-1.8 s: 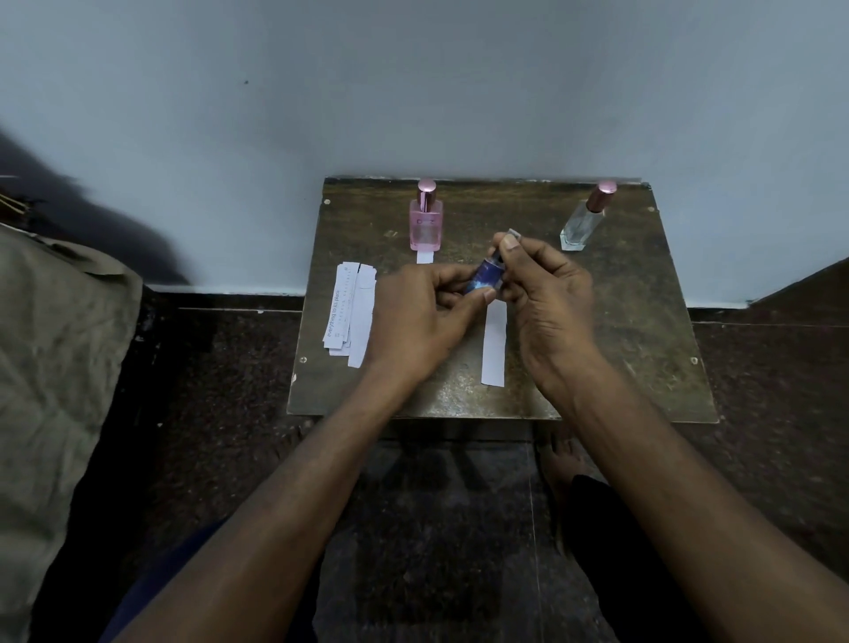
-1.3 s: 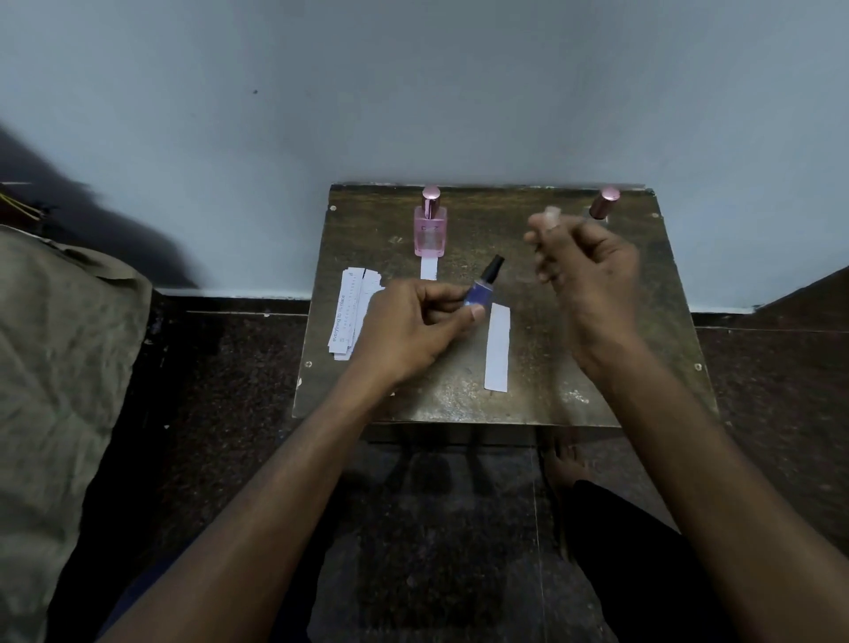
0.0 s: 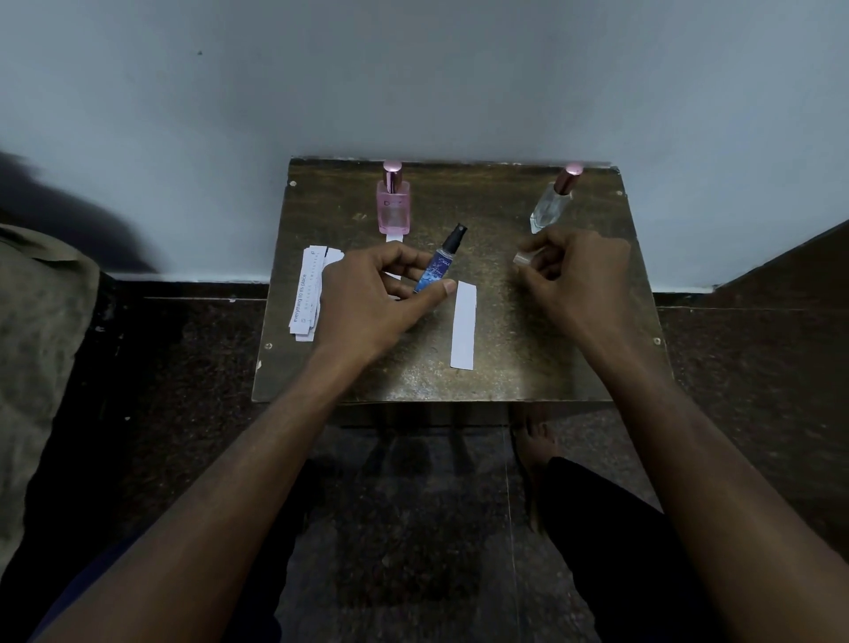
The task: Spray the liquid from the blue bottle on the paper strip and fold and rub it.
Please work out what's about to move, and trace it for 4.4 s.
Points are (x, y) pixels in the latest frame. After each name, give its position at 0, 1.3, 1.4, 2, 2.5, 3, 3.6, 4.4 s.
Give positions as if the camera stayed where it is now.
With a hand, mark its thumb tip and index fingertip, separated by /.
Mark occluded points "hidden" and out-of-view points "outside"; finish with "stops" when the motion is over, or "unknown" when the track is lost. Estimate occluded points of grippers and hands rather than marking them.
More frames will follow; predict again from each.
small blue spray bottle: (439, 262) (515, 237) (515, 244) (481, 291) (519, 261) (542, 264) (533, 267) (535, 326)
white paper strip: (463, 326) (463, 326) (463, 326) (463, 326) (463, 326) (471, 331) (472, 337) (470, 356)
left hand: (450, 281)/(433, 263) (451, 254)/(443, 268) (446, 248)/(445, 245) (451, 255)/(455, 243) (463, 298)/(468, 253) (477, 315)/(464, 270) (477, 317)/(465, 290) (479, 317)/(482, 298)
right hand: (521, 261)/(526, 246) (490, 228)/(489, 244) (487, 234)/(485, 258) (473, 268)/(453, 292) (510, 243)/(504, 217) (549, 245)/(531, 218) (537, 244)/(524, 216) (508, 313)/(511, 271)

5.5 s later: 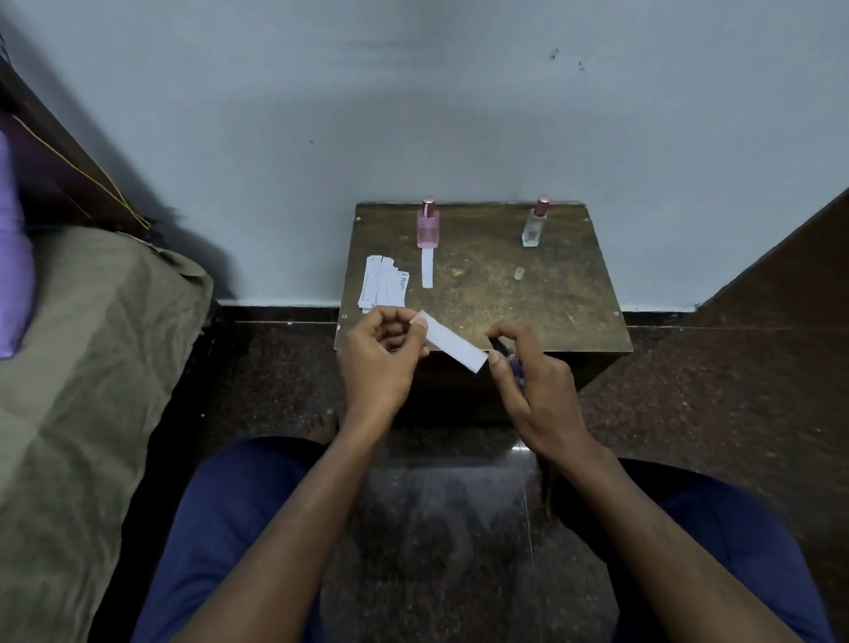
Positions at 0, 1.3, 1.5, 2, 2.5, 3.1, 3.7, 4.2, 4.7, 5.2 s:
small blue spray bottle: (512, 363) hidden hidden hidden hidden hidden hidden (517, 337) (523, 314) (504, 271)
left hand: (419, 320)/(416, 317) (428, 316)/(426, 320) (433, 317)/(430, 319) (434, 317)/(432, 322) (437, 316)/(433, 320) (436, 316)/(432, 320) (434, 316)/(432, 321) (434, 313)/(431, 315) (437, 313)/(442, 312) (446, 314)/(450, 317)
right hand: (497, 351)/(494, 334) (506, 317)/(494, 312) (511, 316)/(499, 314) (516, 316)/(505, 310) (519, 317)/(508, 315) (521, 317)/(508, 313) (522, 316)/(512, 310) (504, 335)/(514, 302) (511, 310)/(517, 298) (506, 265)/(508, 253)

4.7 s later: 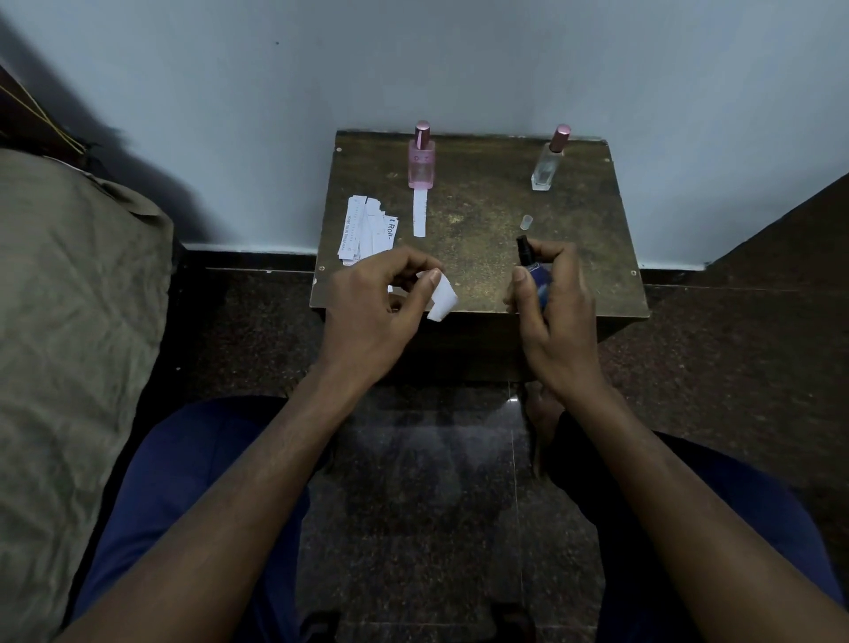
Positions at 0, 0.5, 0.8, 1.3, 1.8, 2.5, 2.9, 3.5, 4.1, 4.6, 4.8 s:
small blue spray bottle: (535, 273) (512, 220) (495, 171) (488, 172) stops
white paper strip: (443, 294) (448, 298) (461, 285) (460, 272) (460, 274) (457, 282) (480, 266) (453, 263) (458, 267) (493, 229) (568, 217)
left hand: (430, 270)/(436, 268) (441, 271)/(446, 273) (456, 262)/(459, 262) (449, 242)/(453, 243) (449, 248)/(452, 242) (454, 244)/(453, 241) (463, 262)/(472, 290) (432, 283)/(432, 282) (428, 276)/(426, 281) (419, 250)/(433, 266) (419, 252)/(426, 259)
right hand: (520, 268)/(527, 254) (515, 212)/(518, 197) (500, 161)/(501, 151) (492, 162)/(496, 154) (494, 161)/(506, 145) (461, 268)/(462, 262) (493, 254)/(496, 254) (479, 246)/(481, 246) (493, 257)/(495, 257) (517, 225)/(513, 233) (500, 263)/(500, 262)

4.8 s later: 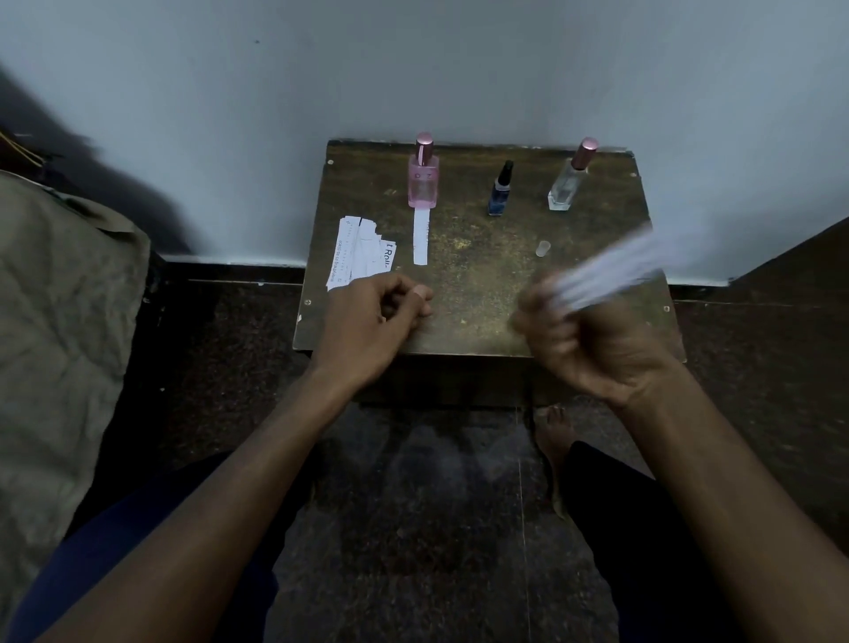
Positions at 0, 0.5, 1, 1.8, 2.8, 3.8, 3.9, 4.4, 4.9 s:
white paper strip: (610, 269) (502, 339) (509, 406) (470, 419) (765, 378) (488, 403) (504, 432) (491, 414) (544, 426)
left hand: (419, 289)/(428, 296) (453, 349)/(445, 285) stops
right hand: (522, 323)/(519, 319) (491, 365)/(503, 363) (493, 406)/(490, 408) (500, 383)/(511, 383) (536, 396)/(551, 387) (517, 389)/(524, 388) (514, 403)/(522, 404) (511, 399)/(520, 399) (553, 376)/(554, 376)

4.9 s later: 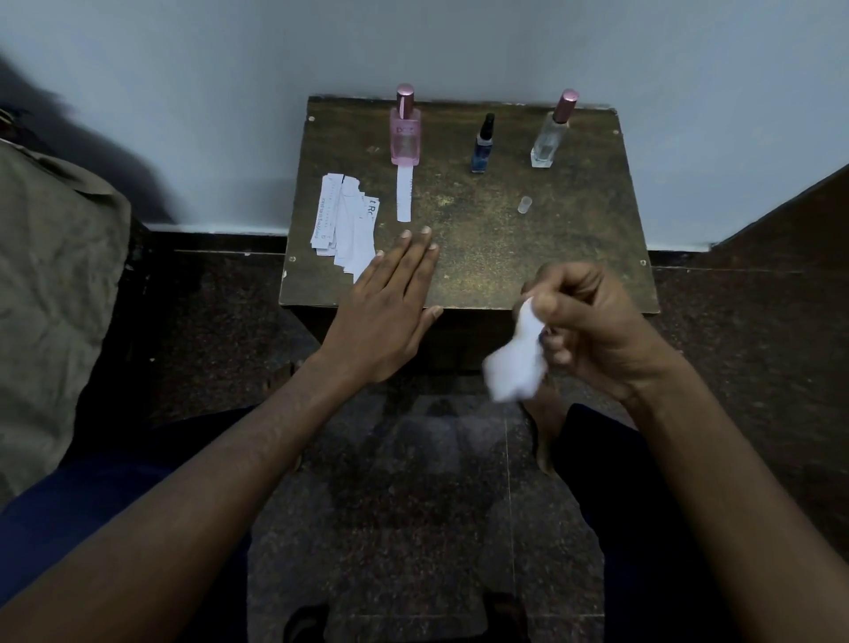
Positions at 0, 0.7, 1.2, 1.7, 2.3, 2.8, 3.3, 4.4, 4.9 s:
white paper strip: (517, 358) (464, 362) (492, 320) (466, 360) (457, 354) (453, 332) (441, 332) (445, 322) (454, 308)
left hand: (438, 302)/(427, 242) (439, 301)/(428, 241) (439, 300)/(427, 241) (439, 302)/(427, 240) (435, 287)/(437, 235) (453, 325)/(457, 297) (439, 313)/(449, 301) (438, 297)/(434, 297) (439, 290)/(432, 294)
right hand: (526, 310)/(527, 312) (478, 346)/(485, 348) (486, 333)/(499, 333) (485, 342)/(497, 341) (474, 325)/(474, 323) (457, 316)/(465, 306) (471, 315)/(468, 287) (451, 319)/(462, 250) (453, 315)/(460, 248)

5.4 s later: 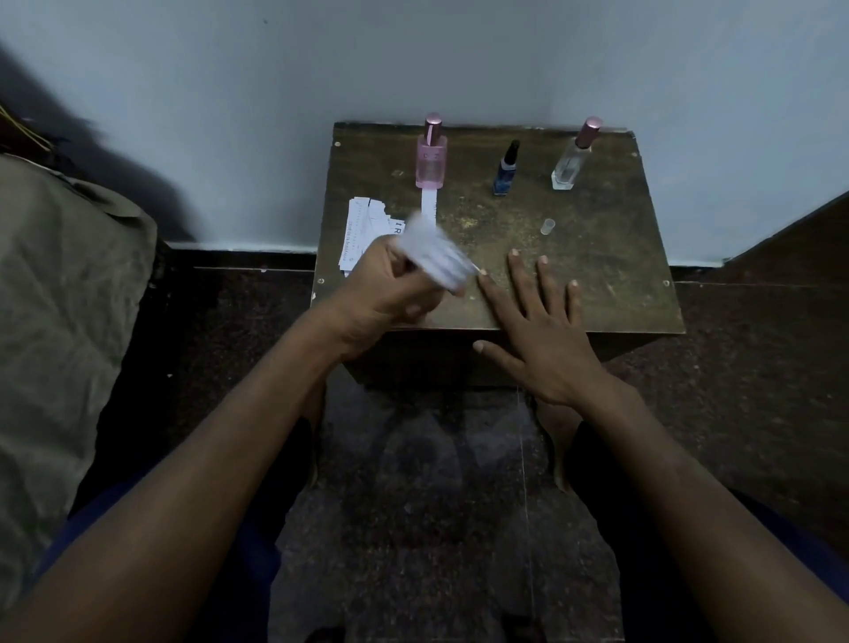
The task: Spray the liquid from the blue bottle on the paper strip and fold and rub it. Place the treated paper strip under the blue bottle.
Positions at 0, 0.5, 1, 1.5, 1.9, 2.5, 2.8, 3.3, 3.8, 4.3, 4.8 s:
small clear cap: (547, 227) (547, 227) (547, 227) (547, 227) (547, 227) (547, 227) (547, 227) (547, 227) (547, 227) (545, 223) (546, 193)
white paper strip: (435, 252) (489, 322) (488, 322) (496, 348) (489, 355) (476, 308) (472, 321) (496, 292) (501, 271) (500, 265) (501, 264)
left hand: (467, 290)/(462, 287) (465, 288)/(462, 299) (473, 308)/(467, 307) (469, 309)/(465, 311) (471, 316)/(465, 319) (468, 302)/(466, 300) (447, 283)/(448, 283) (482, 254)/(476, 249) (493, 232)/(491, 225) (495, 223)/(494, 216) (512, 184)/(487, 145)
right hand: (477, 340)/(488, 270) (479, 346)/(488, 270) (476, 348)/(487, 269) (477, 350)/(487, 269) (476, 344)/(487, 270) (478, 344)/(487, 268) (494, 335)/(491, 269) (550, 266)/(556, 235) (540, 236)/(552, 225) (543, 218)/(549, 220) (547, 195)/(548, 187)

